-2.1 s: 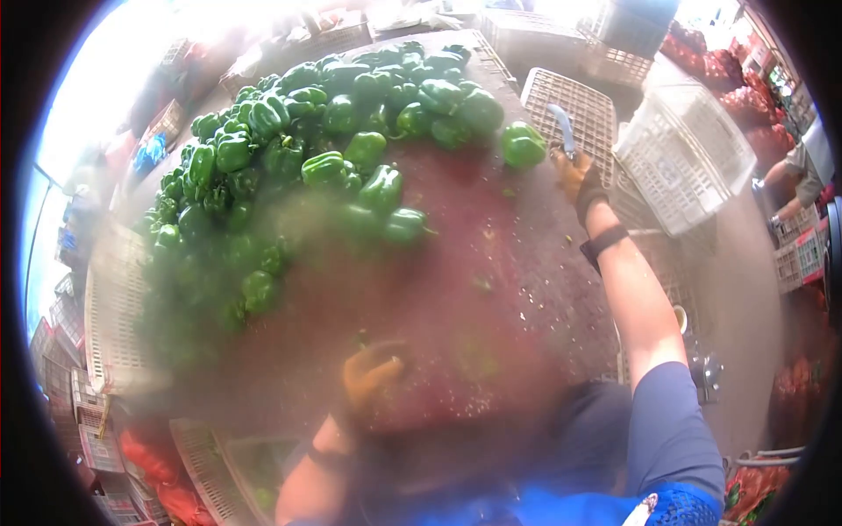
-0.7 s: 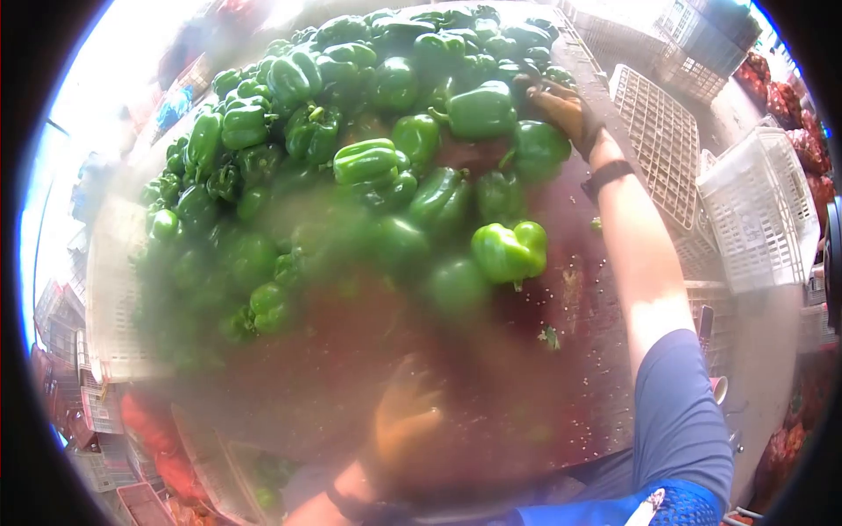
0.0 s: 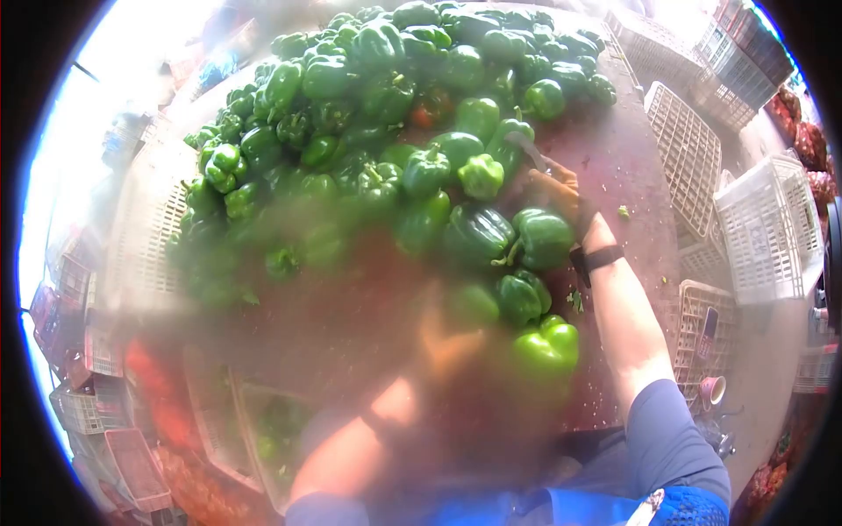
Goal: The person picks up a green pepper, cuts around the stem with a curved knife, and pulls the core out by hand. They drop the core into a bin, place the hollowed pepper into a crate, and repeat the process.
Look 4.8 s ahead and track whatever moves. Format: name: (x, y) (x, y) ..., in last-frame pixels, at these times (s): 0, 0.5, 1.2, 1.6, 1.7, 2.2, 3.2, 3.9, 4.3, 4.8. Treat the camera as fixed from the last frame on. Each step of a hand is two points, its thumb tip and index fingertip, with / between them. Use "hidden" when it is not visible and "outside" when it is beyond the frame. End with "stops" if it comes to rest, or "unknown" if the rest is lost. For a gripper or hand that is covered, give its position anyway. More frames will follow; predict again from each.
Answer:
curved knife: (529, 149) (582, 186) (557, 423) (548, 423) (537, 418) (512, 392) (540, 401) (543, 381) (544, 370) (552, 375)
green bell pepper: (471, 306) (464, 317) (505, 388) (508, 456) (499, 452) (496, 387) (504, 421) (527, 419) (508, 422) (498, 405)
dark green bell pepper: (522, 296) (514, 319) stops
large glossy green pepper: (479, 234) (464, 249) stops
large round green pepper: (541, 238) (531, 259) stops
left hand: (477, 339)/(440, 279) (472, 343)/(448, 288) (484, 398)/(494, 369) (492, 472)/(532, 446) (487, 474)/(525, 438) (499, 418)/(473, 383) (491, 425)/(514, 405) (495, 453)/(521, 410) (497, 435)/(514, 408) (493, 413)/(504, 385)
right hand: (530, 175)/(524, 158) (577, 213)/(574, 195) (554, 459)/(559, 432) (542, 453)/(552, 426) (533, 448)/(543, 421) (515, 415)/(518, 404) (502, 441)/(509, 390) (568, 396)/(544, 371) (522, 409)/(508, 401) (512, 411)/(518, 395)

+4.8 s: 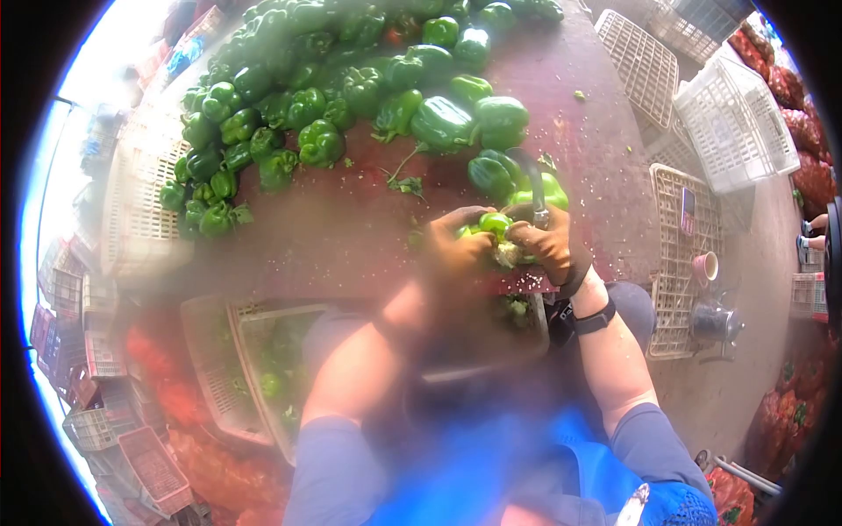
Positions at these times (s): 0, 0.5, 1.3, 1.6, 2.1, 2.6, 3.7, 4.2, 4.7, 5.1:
curved knife: (534, 187) (553, 179) (570, 192) (583, 184) hidden hidden (540, 234) (514, 245) (491, 259) (581, 181)
green bell pepper: (492, 233) (500, 224) (479, 223) (475, 219) (263, 301) hidden hidden hidden hidden hidden
left hand: (489, 237)/(493, 213) (486, 230)/(486, 200) (479, 219)/(485, 208) (469, 228)/(481, 209) (254, 306)/(249, 281) (225, 344)/(227, 328) (507, 288)/(508, 271) (437, 265)/(438, 255) (247, 330)/(233, 317) (509, 202)/(483, 200)
right hand: (505, 226)/(508, 219) (511, 226)/(516, 215) (507, 239)/(521, 218) (532, 231)/(531, 213) (548, 221)/(540, 206) (514, 250)/(513, 236) (525, 286)/(520, 270) (509, 297)/(502, 278) (504, 301)/(493, 283) (570, 210)/(565, 195)

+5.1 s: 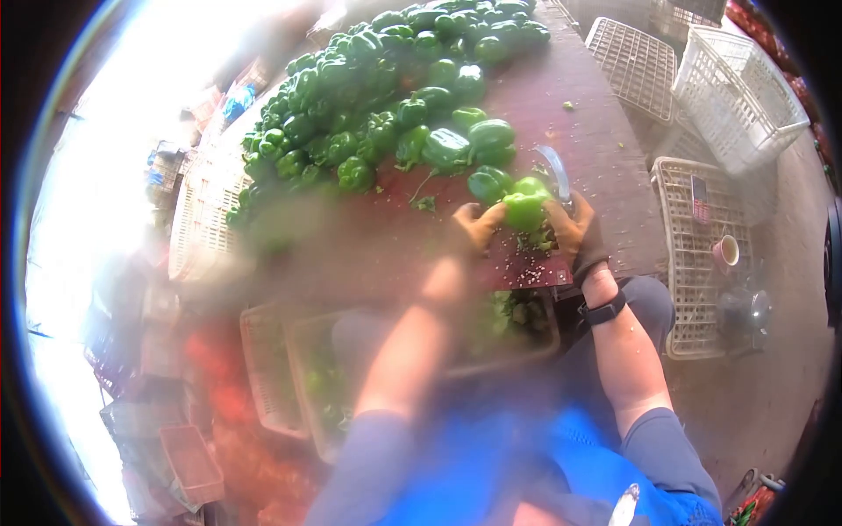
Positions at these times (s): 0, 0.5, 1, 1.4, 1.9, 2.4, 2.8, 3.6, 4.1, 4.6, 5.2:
curved knife: (558, 176) (563, 197) (567, 201) (576, 217) (595, 216) (577, 200) (586, 207) hidden hidden hidden hidden
light green bell pepper: (528, 205) (541, 211) (556, 207) (561, 207) (546, 222) (552, 229) (552, 233) (545, 229) (515, 223) (514, 221) (505, 225)
left hand: (499, 205)/(484, 209) (546, 224)/(520, 207) (570, 224)/(544, 201) (565, 218)/(541, 193) (538, 222)/(530, 203) (545, 231)/(541, 211) (530, 237)/(530, 216) (520, 247)/(521, 223) (512, 253)/(497, 226) (503, 249)/(505, 229) (504, 280)/(506, 248)
right hand: (548, 203)/(549, 193) (570, 227)/(578, 206) (579, 231)/(594, 202) (584, 246)/(600, 214) (582, 247)/(592, 212) (561, 238)/(566, 206) (569, 224)/(573, 202) (570, 214)/(574, 204) (530, 233)/(544, 208) (519, 235)/(531, 221) (520, 238)/(536, 220)

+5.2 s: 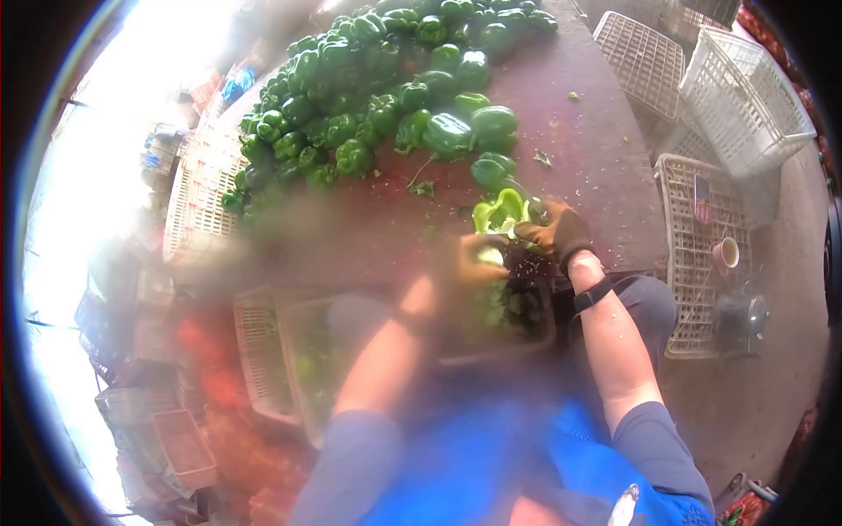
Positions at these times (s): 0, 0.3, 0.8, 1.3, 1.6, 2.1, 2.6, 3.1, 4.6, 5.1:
curved knife: hidden hidden hidden (277, 326) (326, 275) (568, 124) (570, 154) (549, 178) (576, 196) (558, 185)
light green bell pepper: (504, 214) (509, 217) (494, 233) (294, 362) (356, 399) hidden hidden hidden hidden hidden
dark green bell pepper: (493, 170) (493, 170) (493, 170) (493, 170) (493, 170) (493, 170) (504, 165) (536, 183) (536, 209) (529, 227)
left hand: (502, 270)/(505, 238) (494, 222)/(474, 197) (513, 252)/(500, 226) (292, 352)/(281, 338) (315, 397)/(314, 390) (346, 255)/(345, 238) (511, 155)/(483, 153) (551, 196)/(521, 167) (526, 223)/(519, 184) (537, 237)/(527, 192)
right hand: (519, 228)/(536, 210) (531, 223)/(536, 209) (532, 219)/(526, 205) (307, 361)/(290, 340) (343, 319)/(336, 301) (546, 162)/(541, 149) (565, 179)/(563, 173) (556, 198)/(561, 181) (562, 202)/(551, 206) (540, 217)/(535, 207)

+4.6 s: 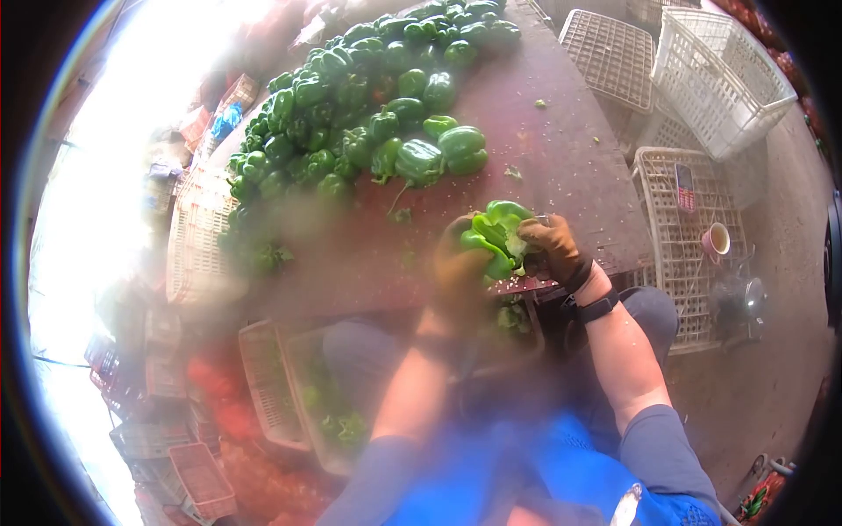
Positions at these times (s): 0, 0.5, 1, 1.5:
curved knife: (537, 220) (516, 211) (519, 200) (477, 233)
dark green bell pepper: (497, 238) (491, 258) (477, 262) (367, 283)
left hand: (486, 254)/(477, 215) (497, 268)/(483, 224) (474, 263)/(471, 235) (365, 285)/(341, 265)
right hand: (522, 228)/(513, 232) (500, 246)/(497, 236) (500, 254)/(497, 243) (478, 267)/(478, 260)

